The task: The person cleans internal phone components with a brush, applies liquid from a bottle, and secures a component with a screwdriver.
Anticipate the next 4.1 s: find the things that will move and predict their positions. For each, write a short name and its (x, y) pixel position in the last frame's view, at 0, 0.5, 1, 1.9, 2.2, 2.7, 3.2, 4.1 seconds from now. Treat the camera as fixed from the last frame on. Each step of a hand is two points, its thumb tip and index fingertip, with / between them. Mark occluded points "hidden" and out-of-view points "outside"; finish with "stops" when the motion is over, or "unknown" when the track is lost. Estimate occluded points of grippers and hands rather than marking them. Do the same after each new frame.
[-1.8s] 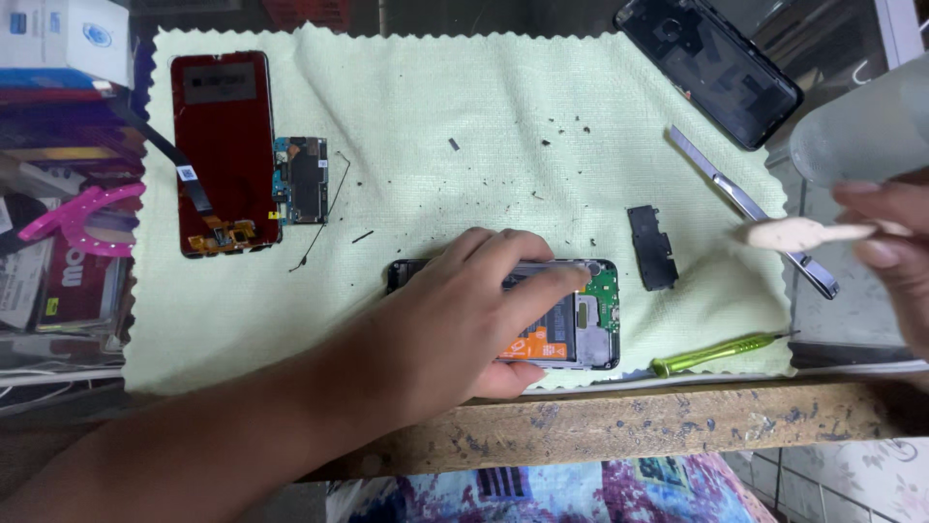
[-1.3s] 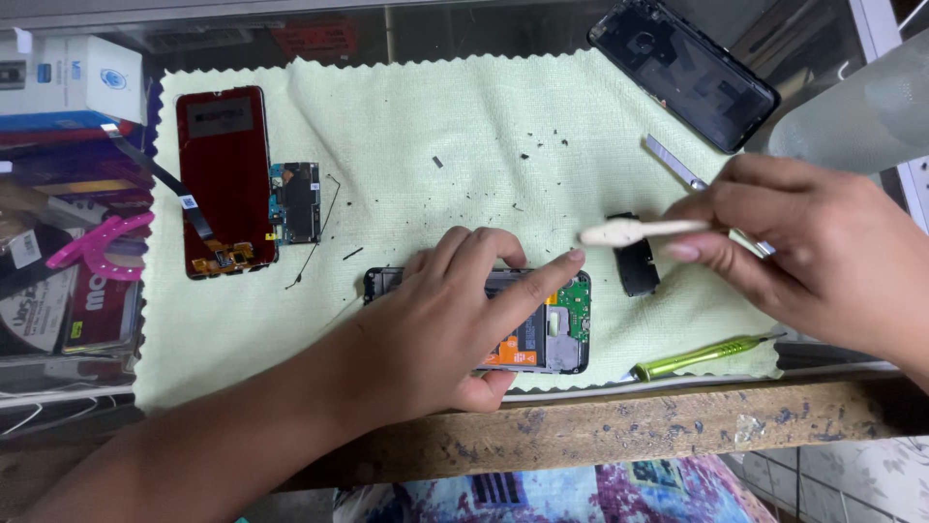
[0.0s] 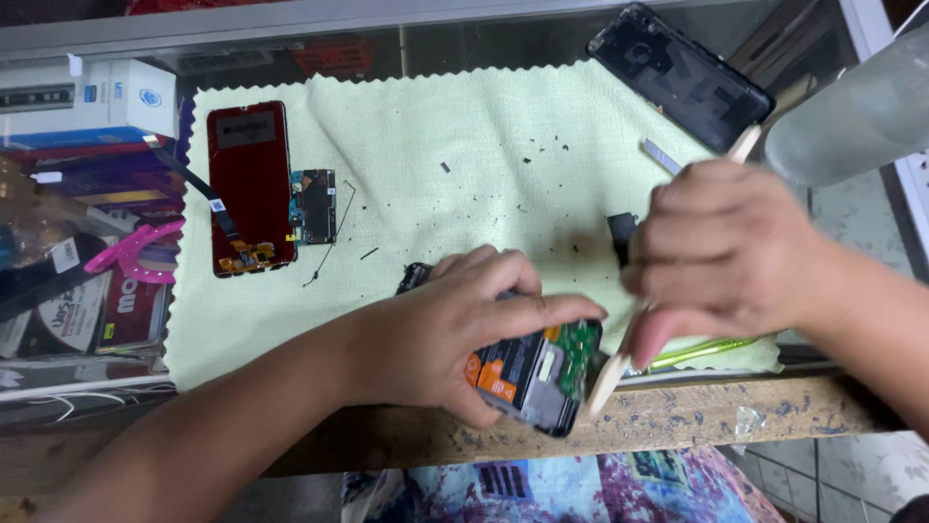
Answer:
opened phone body with battery: (504, 352) (504, 345) (503, 345) (478, 310) (461, 324) (457, 324) (457, 323) (471, 310)
cream toothbrush: (671, 276) (684, 273) (745, 237) (728, 184) (663, 244) (612, 283) (598, 282) (648, 207)
left hand: (483, 433)/(599, 311) (491, 424)/(597, 302) (483, 427)/(592, 298) (517, 399)/(540, 241) (520, 385)/(521, 271) (508, 384)/(516, 275) (503, 381)/(516, 273) (500, 376)/(483, 247)
right hand: (657, 333)/(671, 284) (627, 337)/(650, 277) (699, 296)/(721, 234) (710, 202)/(715, 182) (674, 262)/(643, 243) (605, 317)/(598, 299) (616, 292)/(604, 261) (668, 217)/(671, 162)

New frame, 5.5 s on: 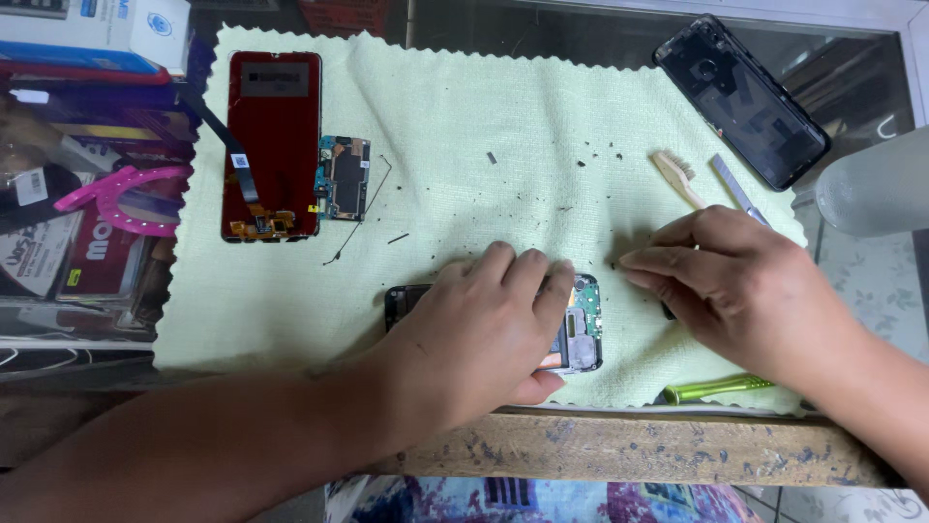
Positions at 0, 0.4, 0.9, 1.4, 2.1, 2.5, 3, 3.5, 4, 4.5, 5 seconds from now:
small black plastic cover plate: (668, 308) (668, 308) (668, 308) (677, 272) (604, 325) (593, 332) (595, 329) (590, 328) (587, 324) stops
left hand: (549, 388)/(557, 269) (555, 390)/(548, 279) (560, 406)/(545, 289) (570, 383)/(553, 310) (547, 384)/(540, 327) (551, 355)/(568, 327) (548, 348)/(581, 324) (557, 358)/(588, 336) (558, 367)/(561, 346) (543, 371)/(575, 337) (540, 367)/(556, 339)
right hand: (646, 284)/(638, 262) (639, 295)/(633, 264) (652, 166)/(641, 143) (693, 320)/(680, 223) (634, 316)/(609, 286) (621, 324)/(594, 299) (624, 315)/(598, 295) (616, 321)/(595, 301) (605, 342)/(584, 295) (621, 377)/(609, 321) (640, 316)/(624, 300)

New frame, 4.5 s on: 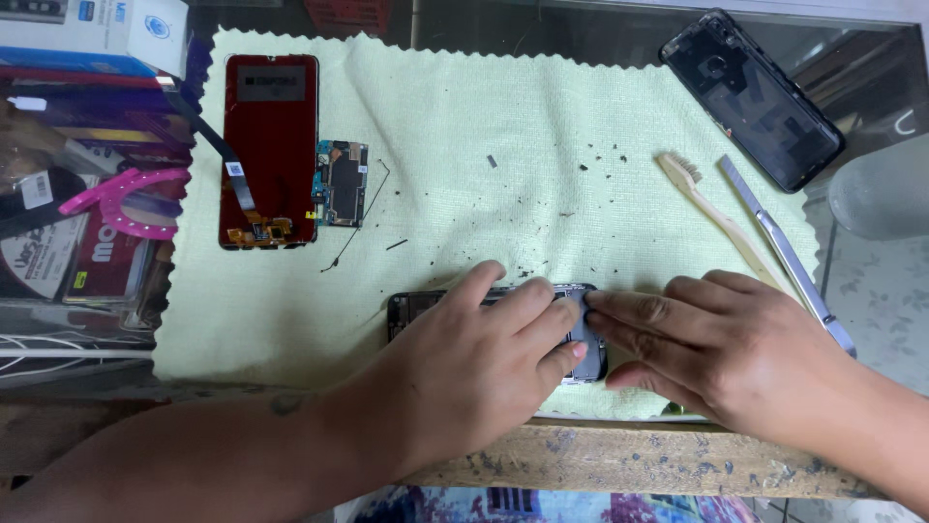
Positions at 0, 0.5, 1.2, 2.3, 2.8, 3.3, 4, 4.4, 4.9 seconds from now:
green screwdriver: (676, 410) (676, 410) (676, 410) (717, 381) (804, 369) (747, 233) (599, 168) (617, 185) (557, 232)
left hand: (542, 380)/(575, 344) (540, 375)/(556, 345) (544, 384)/(573, 349) (531, 376)/(578, 349) (524, 376)/(575, 347) (534, 370)/(580, 342) (524, 383)/(574, 344) stops
right hand: (624, 384)/(612, 326) (644, 321)/(626, 304) (688, 292)/(649, 282) (744, 418)/(719, 381) (773, 388)/(762, 378) (711, 255)/(766, 168) (601, 182)/(642, 90) (629, 180)/(682, 73) (565, 239)/(564, 207)

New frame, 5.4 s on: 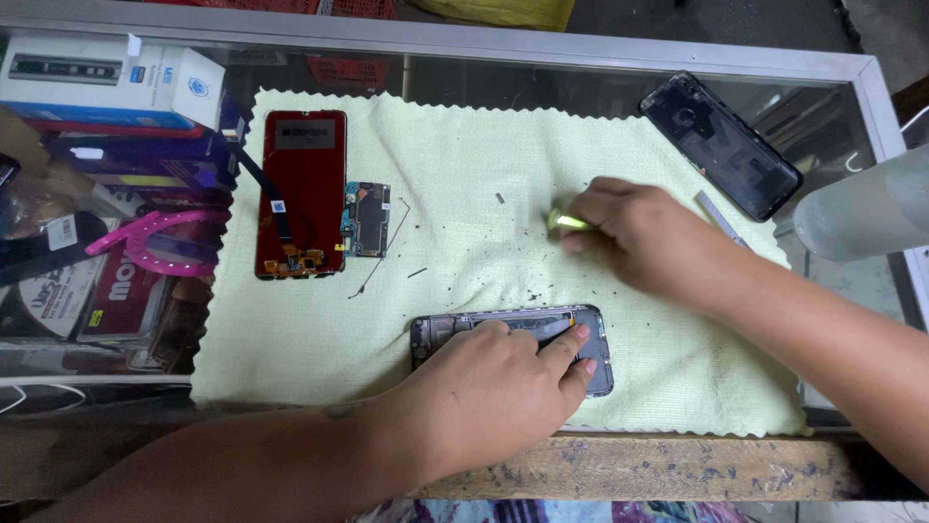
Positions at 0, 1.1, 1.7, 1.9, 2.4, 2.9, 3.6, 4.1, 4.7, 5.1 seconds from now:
green screwdriver: (575, 222) (629, 242) (645, 299) (644, 306) (622, 348) (768, 273) (690, 303) (682, 306) (627, 315) (635, 303)
left hand: (540, 392)/(583, 361) (536, 392)/(580, 359) (543, 386)/(570, 352) (543, 384)/(572, 350) (541, 387)/(572, 355) (553, 381)/(571, 357) (559, 383)/(565, 368) (558, 384)/(567, 369) (544, 392)/(565, 373) (550, 383)/(568, 367)
right hand: (567, 243)/(565, 223) (613, 257)/(602, 239) (618, 320)/(598, 299) (622, 328)/(601, 307) (631, 349)/(608, 318) (718, 287)/(695, 281) (673, 313)/(683, 298) (662, 315)/(676, 300) (617, 339)/(640, 292) (604, 326)/(632, 258)

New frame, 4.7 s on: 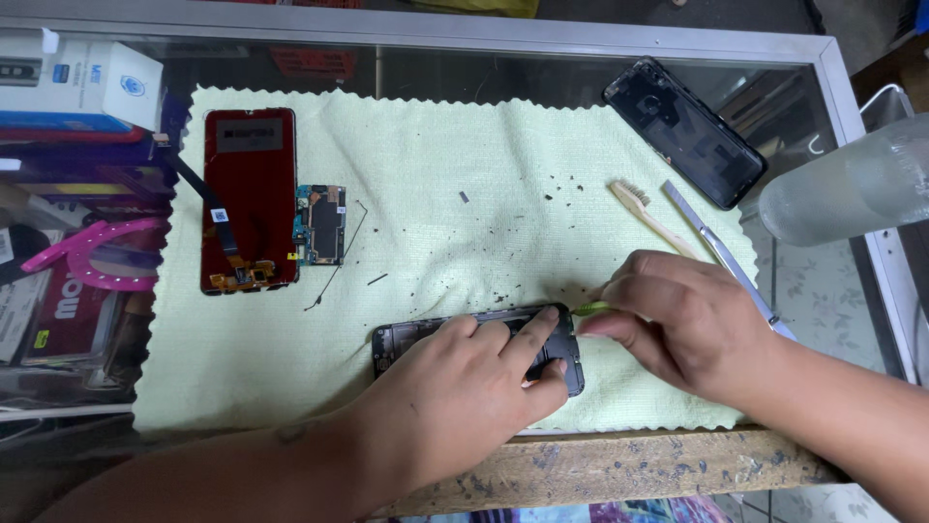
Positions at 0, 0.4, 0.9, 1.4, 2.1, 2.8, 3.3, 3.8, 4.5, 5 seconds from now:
green screwdriver: (592, 309) (601, 296) (587, 310) (611, 289) (712, 207) (729, 135) (652, 160) (705, 154) (584, 190) (602, 183)
left hand: (515, 390)/(536, 369) (521, 381)/(538, 364) (514, 384)/(536, 361) (520, 384)/(539, 362) (518, 400)/(543, 372) (520, 420)/(552, 373) (521, 418)/(552, 371) (520, 401)/(551, 363) (517, 404)/(544, 368) (524, 414)/(549, 370)
right hand: (584, 334)/(603, 286) (573, 320)/(596, 250) (599, 331)/(610, 285) (583, 321)/(599, 268) (649, 228)/(738, 131) (679, 165)/(756, 66) (619, 186)/(639, 162) (660, 181)/(676, 155) (578, 205)/(590, 189) (600, 193)/(611, 181)

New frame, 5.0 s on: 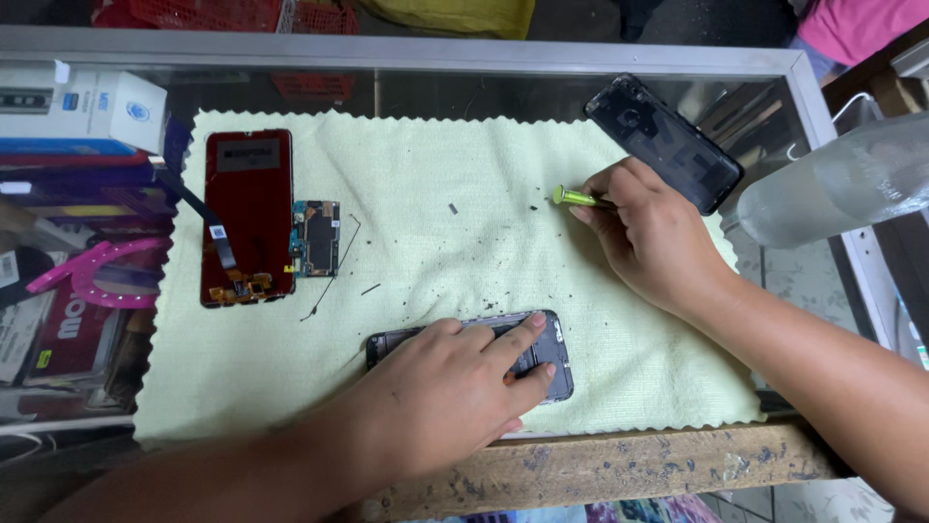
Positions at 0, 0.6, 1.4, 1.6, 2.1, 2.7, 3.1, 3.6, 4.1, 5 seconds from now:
green screwdriver: (582, 199) (632, 331) (603, 339) (600, 336) (594, 343) (584, 345) (601, 334) (587, 340) (582, 348) (662, 297)
right hand: (581, 209)/(591, 197) (620, 330)/(612, 302) (601, 339)/(599, 313) (595, 342)/(584, 311) (610, 351)/(582, 339) (591, 369)/(570, 335) (604, 352)/(580, 329) (594, 361)/(569, 330) (595, 366)/(574, 339) (630, 310)/(622, 307)

